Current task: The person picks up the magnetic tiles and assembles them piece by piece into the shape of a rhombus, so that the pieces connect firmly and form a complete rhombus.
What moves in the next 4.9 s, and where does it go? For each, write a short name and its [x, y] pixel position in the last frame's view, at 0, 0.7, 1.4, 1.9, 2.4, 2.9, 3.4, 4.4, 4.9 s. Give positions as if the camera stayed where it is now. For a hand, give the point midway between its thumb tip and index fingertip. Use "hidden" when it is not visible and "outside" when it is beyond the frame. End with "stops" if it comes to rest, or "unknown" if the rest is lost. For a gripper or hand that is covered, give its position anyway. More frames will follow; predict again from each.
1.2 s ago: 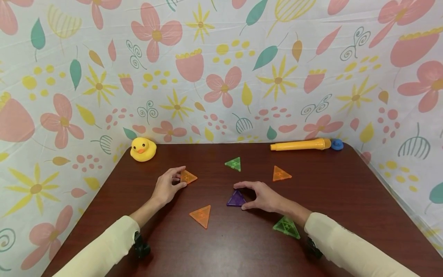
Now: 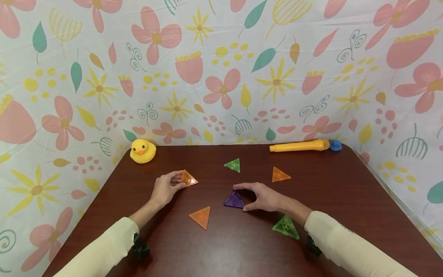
orange triangular magnetic tile: [188, 179] [189, 180] [195, 177] [204, 176] [213, 181] [220, 185] [223, 187] stops
left hand: [192, 178] [193, 179] [199, 176] [207, 175] [217, 179] [225, 183] [229, 186] stops

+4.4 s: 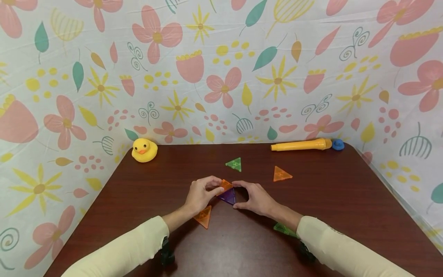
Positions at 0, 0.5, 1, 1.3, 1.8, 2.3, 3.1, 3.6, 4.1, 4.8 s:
left hand: [231, 186] [231, 186] [225, 187] [221, 191] [218, 199] [215, 208] [216, 216] stops

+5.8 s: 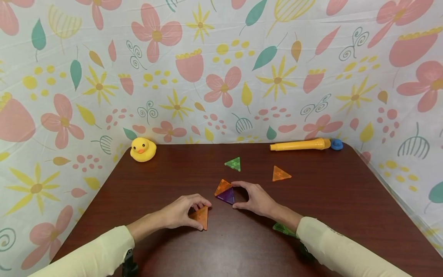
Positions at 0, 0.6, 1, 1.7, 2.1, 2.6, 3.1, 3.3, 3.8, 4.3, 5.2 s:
orange triangular magnetic tile: [201, 216] [201, 216] [202, 216] [203, 216] [203, 218] [205, 215] [206, 215] [205, 215] [206, 213] [209, 207] [224, 197]
left hand: [215, 217] [215, 215] [214, 214] [214, 215] [214, 213] [212, 213] [212, 215] [212, 213] [212, 212] [213, 204] [228, 196]

